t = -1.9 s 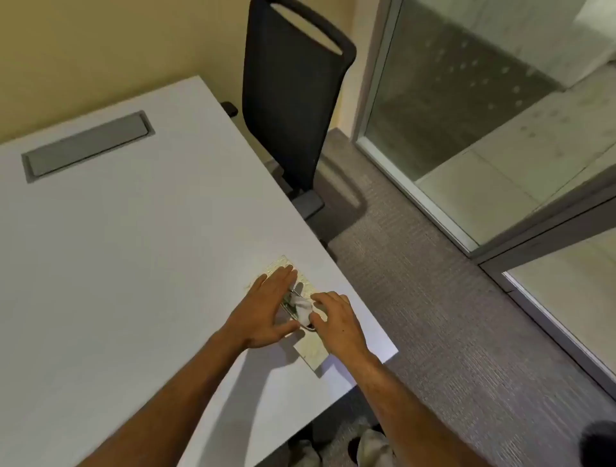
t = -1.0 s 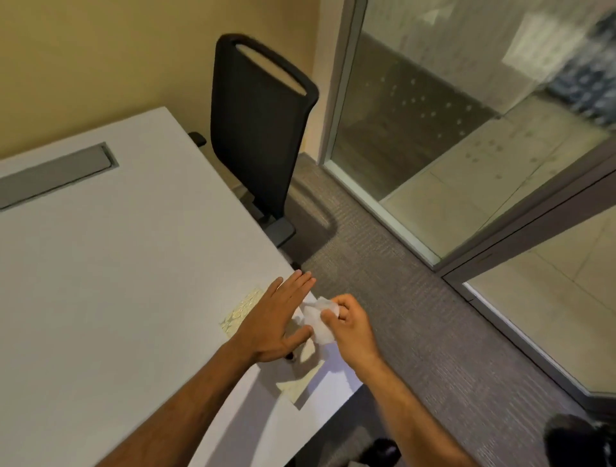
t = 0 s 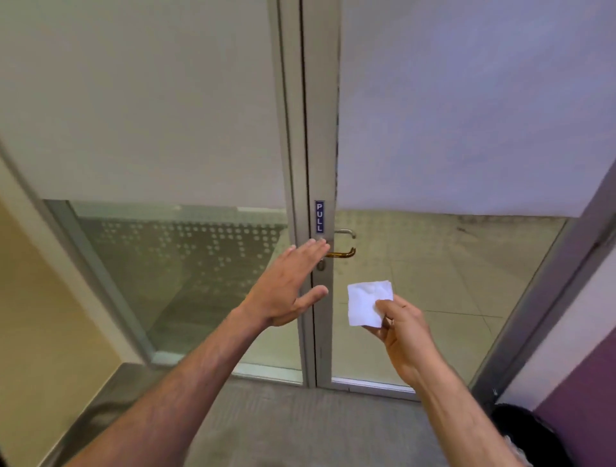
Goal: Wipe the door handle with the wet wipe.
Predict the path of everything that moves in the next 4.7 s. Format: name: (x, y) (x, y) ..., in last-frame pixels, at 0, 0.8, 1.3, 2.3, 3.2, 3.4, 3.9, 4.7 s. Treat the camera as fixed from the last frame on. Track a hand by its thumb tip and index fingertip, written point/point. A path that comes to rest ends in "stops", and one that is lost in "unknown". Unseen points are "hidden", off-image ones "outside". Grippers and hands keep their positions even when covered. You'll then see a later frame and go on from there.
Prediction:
white wet wipe: (369, 303) (365, 239) (350, 243) (346, 256) (322, 249) (332, 256) (349, 246) (324, 253)
left hand: (326, 285)/(324, 244) (331, 198)/(343, 180) (338, 202)/(348, 183) (338, 202)/(343, 187) (337, 200)/(344, 186) stops
right hand: (376, 312)/(366, 300) (365, 237)/(364, 244) (360, 245)/(352, 247) (348, 263)/(347, 257) (331, 264)/(324, 258) (353, 268)/(337, 257) (352, 252)/(352, 248) (327, 258)/(325, 251)

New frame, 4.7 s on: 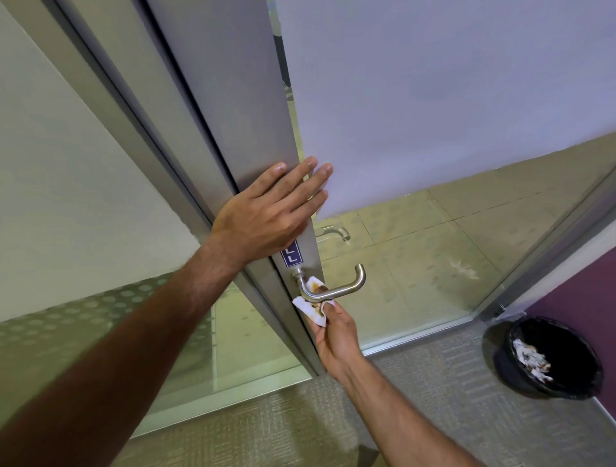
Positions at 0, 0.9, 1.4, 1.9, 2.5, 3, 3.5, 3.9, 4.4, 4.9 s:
white wet wipe: (312, 301) (382, 284) (353, 270) (332, 287) (354, 285) (351, 289) (291, 283) (326, 283) (367, 284) (306, 288)
right hand: (320, 306)/(310, 292) (382, 293)/(379, 279) (362, 267)/(354, 274) (340, 293)/(346, 302) (360, 278)/(359, 278) (357, 284)/(356, 288) (306, 292)/(300, 287) (341, 299)/(340, 298) (363, 283)/(359, 277) (309, 286)/(301, 282)

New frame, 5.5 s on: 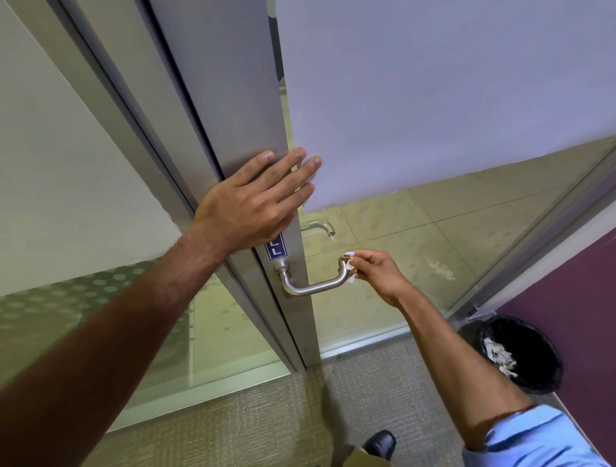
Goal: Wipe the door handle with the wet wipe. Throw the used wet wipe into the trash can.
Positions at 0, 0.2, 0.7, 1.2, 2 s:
white wet wipe: (348, 266) (347, 266) (355, 290) (456, 283) (581, 357)
left hand: (292, 195)/(303, 174) (292, 196)/(303, 175) (293, 196)/(305, 176) (427, 251)/(432, 205) (545, 311)/(552, 285)
right hand: (349, 261)/(341, 258) (350, 260)/(339, 263) (357, 292)/(346, 291) (455, 285)/(451, 274) (584, 359)/(576, 354)

